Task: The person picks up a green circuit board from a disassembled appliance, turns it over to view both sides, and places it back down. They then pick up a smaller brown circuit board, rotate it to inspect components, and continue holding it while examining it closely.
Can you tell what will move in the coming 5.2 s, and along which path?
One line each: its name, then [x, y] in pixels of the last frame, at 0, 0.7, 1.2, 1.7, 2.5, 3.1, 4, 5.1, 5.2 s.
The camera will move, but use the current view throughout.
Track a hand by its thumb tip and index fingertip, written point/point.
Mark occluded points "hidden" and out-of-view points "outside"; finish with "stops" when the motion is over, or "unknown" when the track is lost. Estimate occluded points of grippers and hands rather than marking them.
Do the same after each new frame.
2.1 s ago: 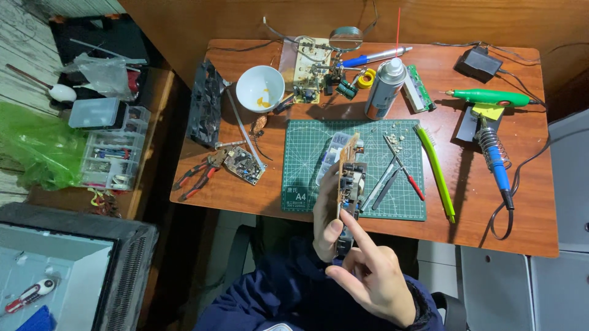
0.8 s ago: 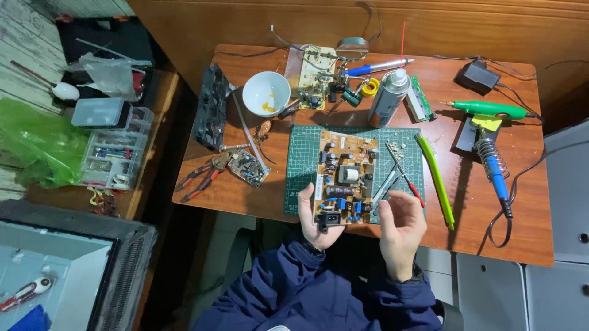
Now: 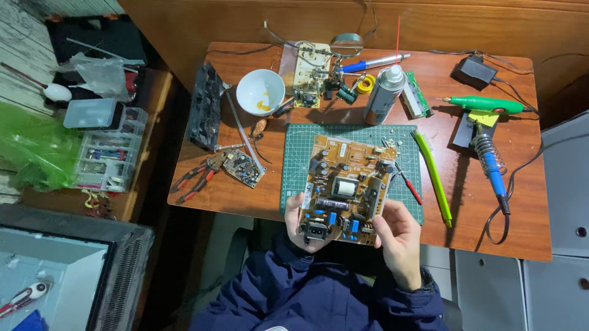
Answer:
large brown circuit board with green underside: [346, 190] [342, 196] [346, 195] [348, 194] [324, 181] [322, 181] [328, 187] [331, 185] [332, 184]
left hand: [303, 192]/[334, 181] [287, 191]/[333, 184] [295, 187]/[340, 183] [301, 186]/[340, 181] [279, 186]/[316, 172] [274, 185]/[310, 172] [288, 197]/[300, 203] [296, 181]/[320, 176] [297, 181]/[321, 178]
right hand: [376, 215]/[373, 207] [368, 225]/[366, 219] [373, 228]/[371, 216] [388, 223]/[373, 209] [386, 216]/[364, 206] [369, 216]/[357, 215] [365, 226]/[367, 221] [359, 232]/[367, 208] [358, 233]/[364, 207]

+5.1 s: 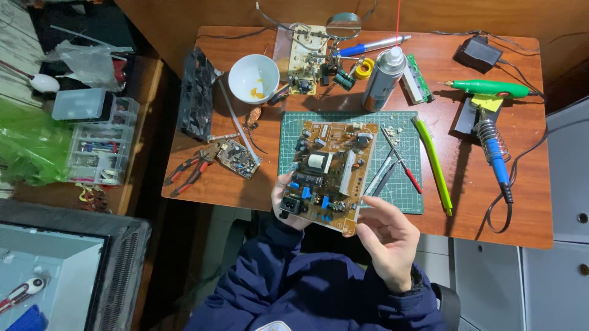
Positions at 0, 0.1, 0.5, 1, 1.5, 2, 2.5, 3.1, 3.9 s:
large brown circuit board with green underside: [329, 176] [330, 175] [329, 175] [328, 175] [327, 180] [330, 184] [330, 184] [329, 187] [336, 189]
left hand: [293, 172]/[317, 167] [294, 172]/[318, 168] [293, 172]/[317, 168] [295, 188]/[322, 184] [294, 201]/[320, 202] [293, 194]/[322, 199] [288, 189]/[312, 184] [294, 194]/[319, 194] [297, 189]/[313, 190]
right hand: [357, 224]/[365, 199] [357, 225]/[363, 198] [365, 218]/[368, 199] [376, 211]/[378, 200] [373, 218]/[373, 213] [380, 227]/[381, 215] [378, 228]/[376, 223] [378, 222]/[374, 218] [369, 222]/[366, 221]

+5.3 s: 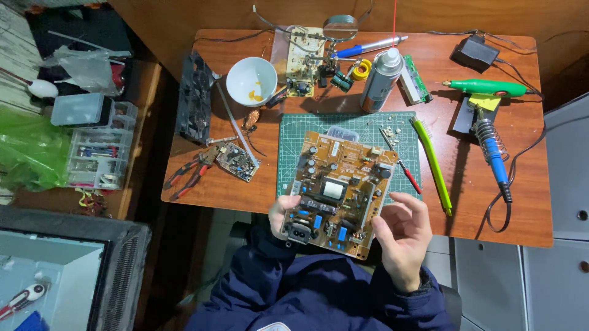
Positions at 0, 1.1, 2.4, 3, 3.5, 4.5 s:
left hand: [298, 198]/[317, 201] [294, 199]/[319, 199] [298, 181]/[322, 177] [300, 182]/[324, 180] [300, 185]/[322, 184] [308, 207]/[319, 192]
right hand: [375, 216]/[391, 199] [379, 221]/[381, 195] [388, 201]/[371, 202] [391, 204]/[370, 206] [392, 197]/[374, 202] [391, 194]/[371, 202]

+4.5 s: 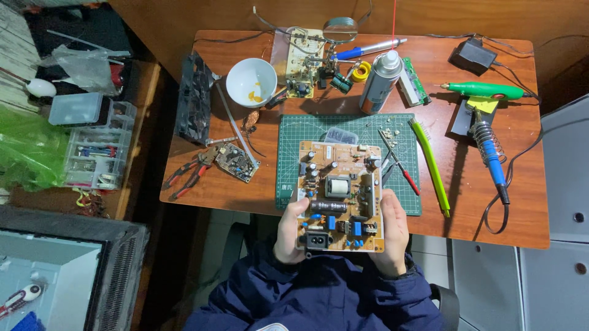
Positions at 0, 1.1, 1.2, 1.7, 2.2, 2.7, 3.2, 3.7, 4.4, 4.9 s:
large brown circuit board with green underside: [340, 196] [340, 202] [341, 203] [344, 198] [346, 198] [349, 199] [353, 202] [355, 198] [362, 183] [356, 176]
left hand: [306, 208]/[318, 193] [299, 213]/[301, 183] [302, 215]/[303, 182] [307, 208]/[311, 176] [311, 205]/[316, 177] [314, 212]/[321, 192] [318, 213]/[323, 196] [316, 203]/[314, 180] [379, 242]/[360, 200] [348, 211]/[342, 190]
right hand: [390, 196]/[370, 203] [393, 201]/[373, 208] [394, 201]/[374, 209] [397, 202]/[380, 209] [400, 202]/[385, 210] [401, 202]/[386, 211] [403, 201]/[387, 214] [408, 201]/[393, 212] [407, 197]/[393, 208] [371, 211]/[360, 195]

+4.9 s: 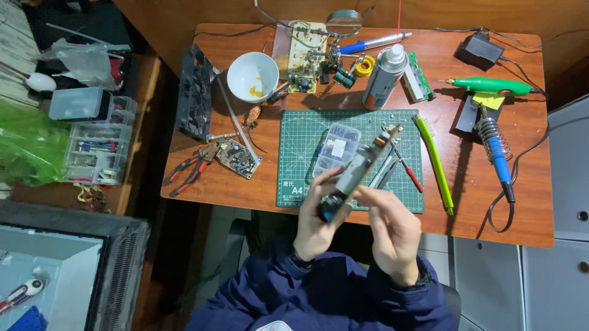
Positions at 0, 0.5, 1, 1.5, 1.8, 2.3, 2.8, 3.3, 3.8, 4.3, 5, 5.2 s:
large brown circuit board with green underside: [359, 172] [350, 166] [350, 164] [351, 163] [350, 163] [355, 169] [368, 198] [351, 188] [330, 180] [316, 183] [320, 184] [320, 180]
left hand: [351, 207]/[345, 186] [339, 203]/[342, 180] [334, 199]/[334, 180] [335, 201]/[337, 174] [337, 202]/[339, 176] [344, 215]/[344, 188] [333, 213]/[354, 211] [320, 199]/[314, 183] [336, 222]/[284, 146] [336, 226]/[266, 154] [346, 220]/[261, 155] [353, 214]/[266, 153]
right hand: [374, 207]/[363, 190] [357, 205]/[349, 191] [349, 204]/[343, 186] [348, 203]/[341, 180] [351, 203]/[339, 182] [381, 205]/[376, 184] [410, 214]/[391, 196] [392, 208]/[380, 191] [373, 196]/[359, 179] [370, 204]/[353, 209] [357, 211]/[362, 193] [358, 206]/[362, 191]

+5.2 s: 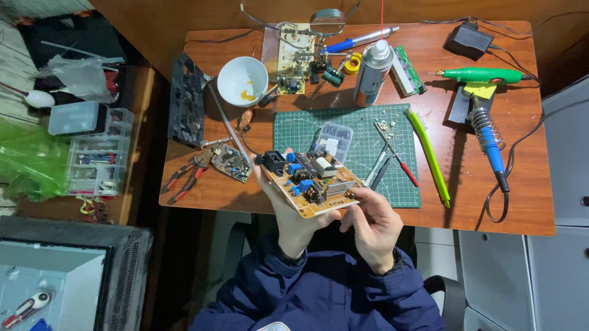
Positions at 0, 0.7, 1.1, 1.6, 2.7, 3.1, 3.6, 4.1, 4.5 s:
large brown circuit board with green underside: [311, 181] [316, 182] [310, 191] [311, 181] [309, 200] [310, 202] [324, 187] [342, 177] [358, 168]
left hand: [344, 214]/[256, 157] [336, 217]/[263, 160] [335, 229]/[252, 170] [333, 209]/[260, 154] [354, 237]/[314, 174] [355, 232]/[334, 175] [350, 229]/[347, 182] [343, 238]/[279, 161] [336, 214]/[294, 152]
right hand: [350, 205]/[354, 190] [350, 208]/[354, 196] [348, 217]/[355, 200] [350, 211]/[349, 196] [359, 219]/[355, 211] [355, 221]/[354, 209] [360, 219]/[363, 206] [379, 204]/[384, 193] [386, 199]/[392, 191]

